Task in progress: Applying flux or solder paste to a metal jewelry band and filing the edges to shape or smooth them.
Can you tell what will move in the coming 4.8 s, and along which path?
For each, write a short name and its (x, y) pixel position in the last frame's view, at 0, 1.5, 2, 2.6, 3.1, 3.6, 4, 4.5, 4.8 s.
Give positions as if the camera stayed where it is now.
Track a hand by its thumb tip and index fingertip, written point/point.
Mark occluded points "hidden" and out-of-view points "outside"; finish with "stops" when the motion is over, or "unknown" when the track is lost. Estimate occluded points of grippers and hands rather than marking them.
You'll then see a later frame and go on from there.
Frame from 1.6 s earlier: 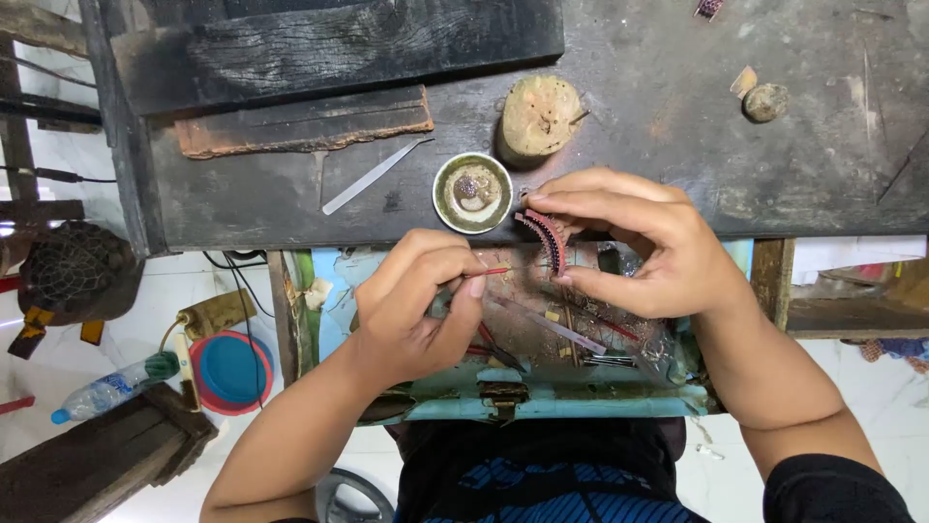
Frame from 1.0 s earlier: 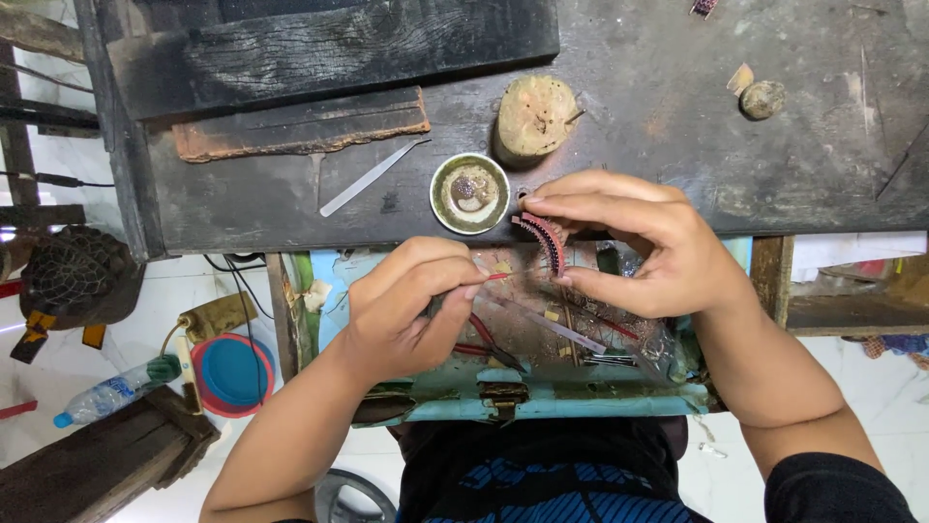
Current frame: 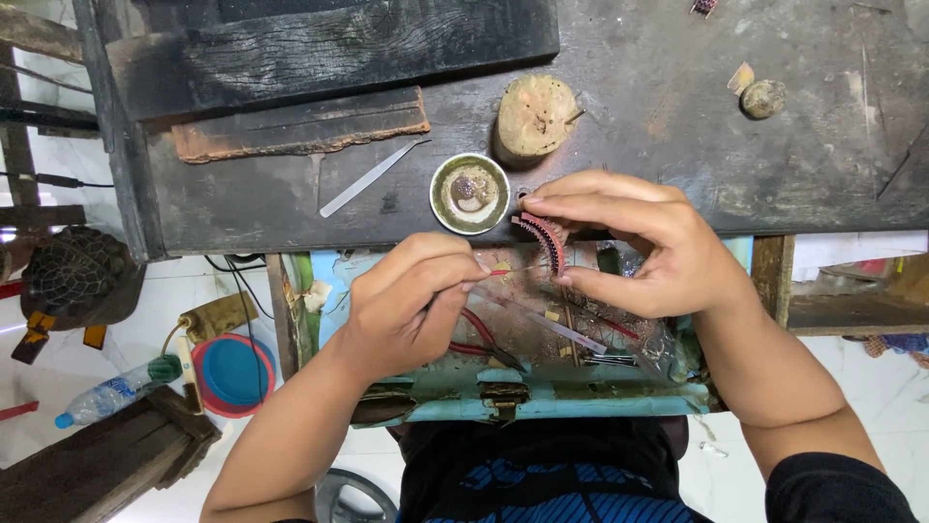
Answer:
thin red-handled applicator pick: (504, 272) (438, 192) (441, 192) (442, 199) (489, 267) (496, 268) (495, 264) (497, 265) (469, 249)
left hand: (455, 276)/(479, 273) (414, 198)/(420, 201) (422, 198)/(429, 205) (421, 201)/(428, 210) (458, 271)/(463, 268) (469, 270)/(474, 267) (470, 266)/(476, 266) (471, 270)/(474, 268) (438, 249)/(446, 254)

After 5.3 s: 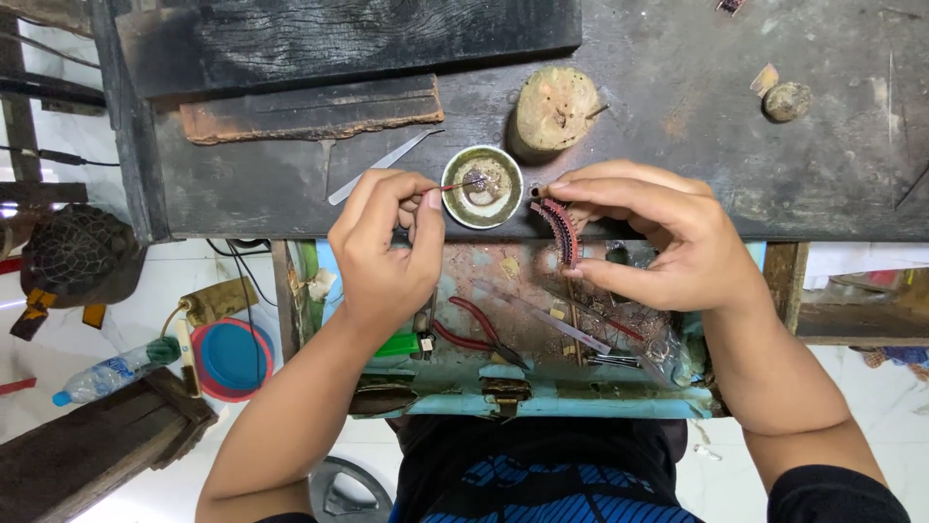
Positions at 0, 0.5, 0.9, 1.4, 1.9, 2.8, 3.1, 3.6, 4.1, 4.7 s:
thin red-handled applicator pick: (449, 187) (456, 186) (447, 179) (449, 179) (458, 226) (509, 263) (509, 266) (509, 263) (502, 261) (443, 185)
left hand: (429, 191)/(435, 196) (437, 193)/(442, 194) (422, 185)/(431, 189) (425, 186)/(434, 189) (435, 216)/(442, 220) (478, 268)/(483, 265) (485, 269)/(488, 269) (484, 272)/(487, 264) (476, 267)/(479, 264) (422, 191)/(430, 192)
right hand: (572, 263)/(560, 193) (570, 266)/(559, 190) (574, 266)/(562, 189) (569, 269)/(560, 192) (569, 268)/(563, 194) (564, 271)/(560, 211) (563, 271)/(559, 210) (562, 275)/(560, 213) (561, 274)/(559, 213) (564, 269)/(564, 198)

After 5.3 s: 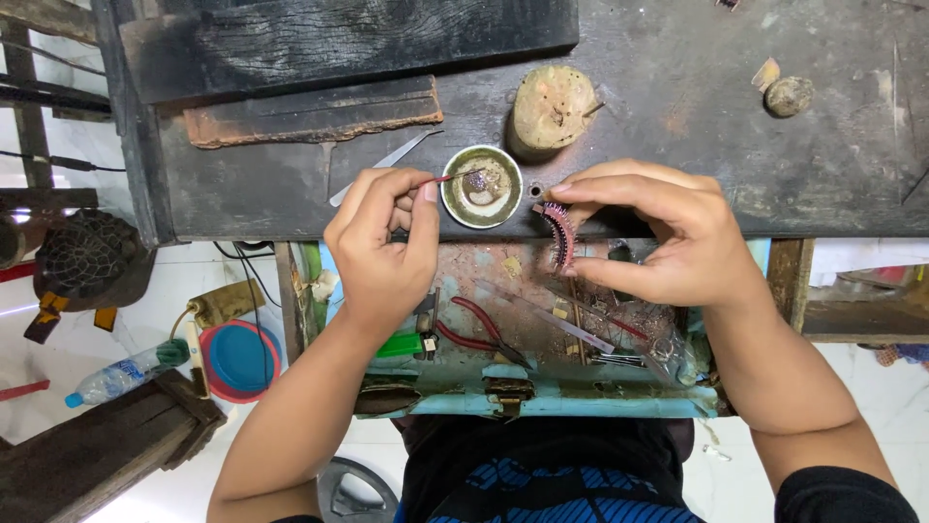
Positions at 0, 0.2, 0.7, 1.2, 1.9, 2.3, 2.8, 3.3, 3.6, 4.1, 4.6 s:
thin red-handled applicator pick: (446, 177) (447, 178) (447, 177) (473, 235) (505, 261) (505, 260) (505, 260) (504, 262) (505, 261) (447, 190) (446, 181)
left hand: (425, 185)/(432, 183) (426, 185)/(434, 182) (427, 184)/(435, 185) (446, 233)/(454, 233) (479, 265)/(490, 260) (482, 265)/(489, 262) (480, 266)/(488, 262) (481, 269)/(492, 258) (480, 267)/(492, 258) (425, 195)/(434, 198) (423, 189)/(431, 189)

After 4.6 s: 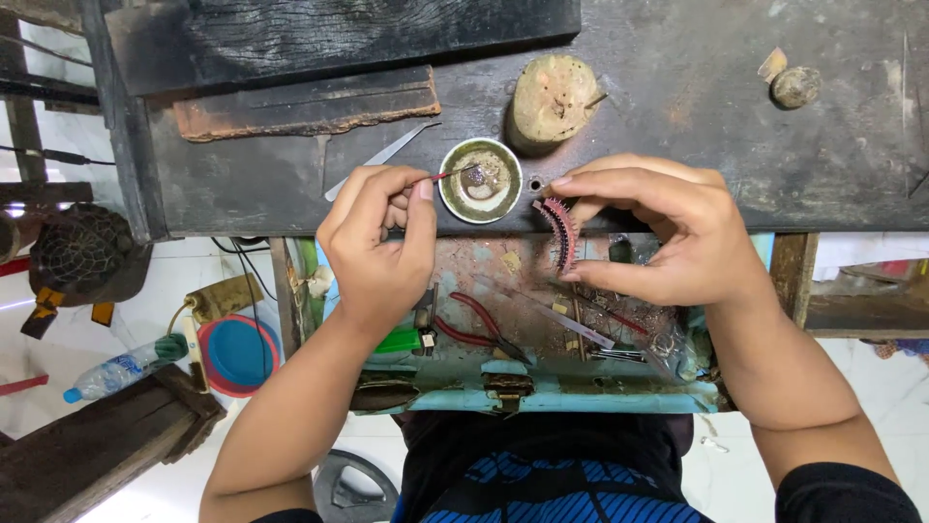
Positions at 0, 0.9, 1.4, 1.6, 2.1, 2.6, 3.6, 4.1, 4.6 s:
thin red-handled applicator pick: (443, 176) (502, 260) (505, 261) (506, 259) (504, 261) (504, 267) (443, 188) (444, 174) (446, 173)
left hand: (420, 184)/(428, 184) (472, 263)/(477, 261) (477, 263)/(485, 260) (478, 261)/(484, 255) (478, 264)/(484, 258) (478, 272)/(486, 268) (418, 193)/(427, 196) (421, 183)/(429, 184) (425, 183)/(431, 184)

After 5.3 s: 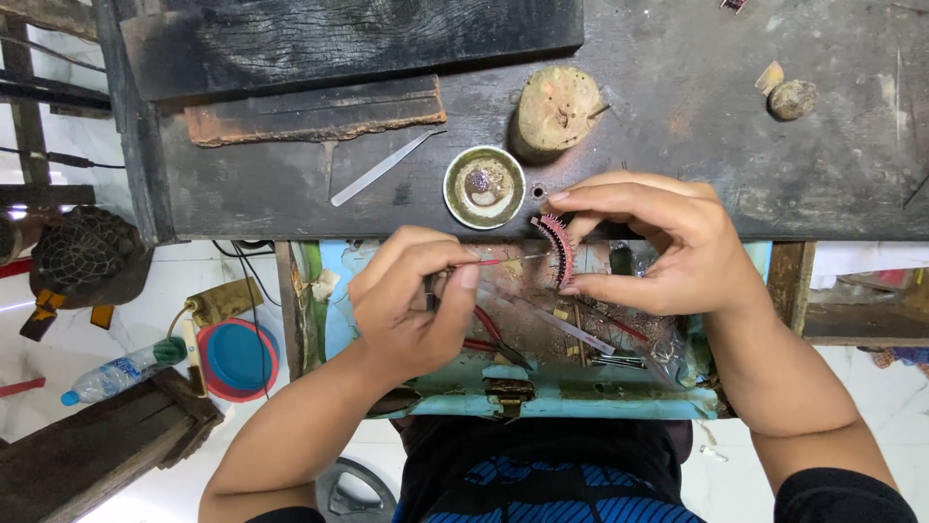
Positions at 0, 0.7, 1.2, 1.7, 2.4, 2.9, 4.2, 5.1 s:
thin red-handled applicator pick: (495, 261) (504, 262) (503, 261) (501, 263) (448, 193) (445, 179) (501, 266) (504, 263)
left hand: (464, 266)/(470, 257) (481, 265)/(490, 257) (480, 269)/(486, 258) (477, 268)/(482, 258) (427, 199)/(434, 197) (423, 188)/(434, 187) (474, 274)/(481, 267) (479, 270)/(486, 263)

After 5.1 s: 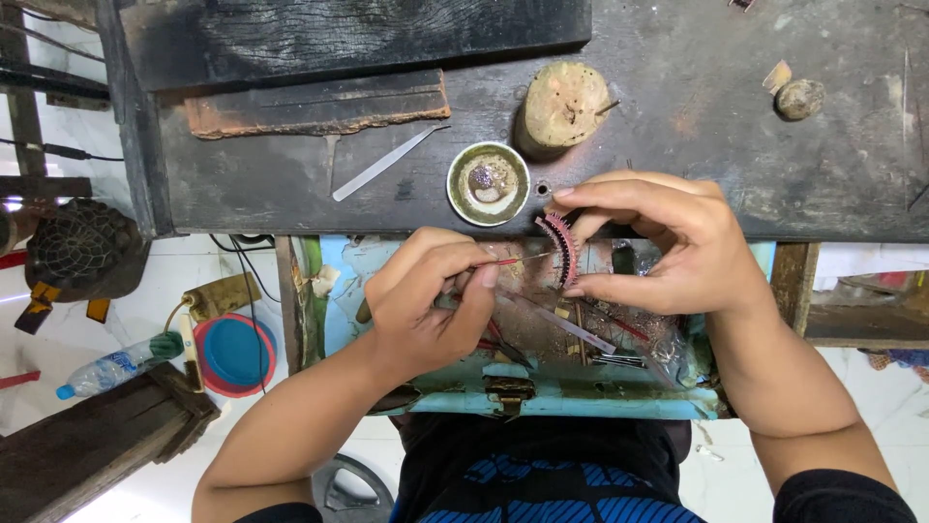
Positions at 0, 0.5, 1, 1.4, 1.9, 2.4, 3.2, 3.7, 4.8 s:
thin red-handled applicator pick: (509, 260) (488, 241) (452, 178) (455, 179) (456, 182) (499, 255) (509, 260) stops
left hand: (485, 267)/(491, 260) (459, 246)/(467, 245) (431, 187)/(438, 185) (435, 185)/(442, 183) (435, 188)/(443, 188) (467, 261)/(473, 253) (486, 272)/(489, 260) stops

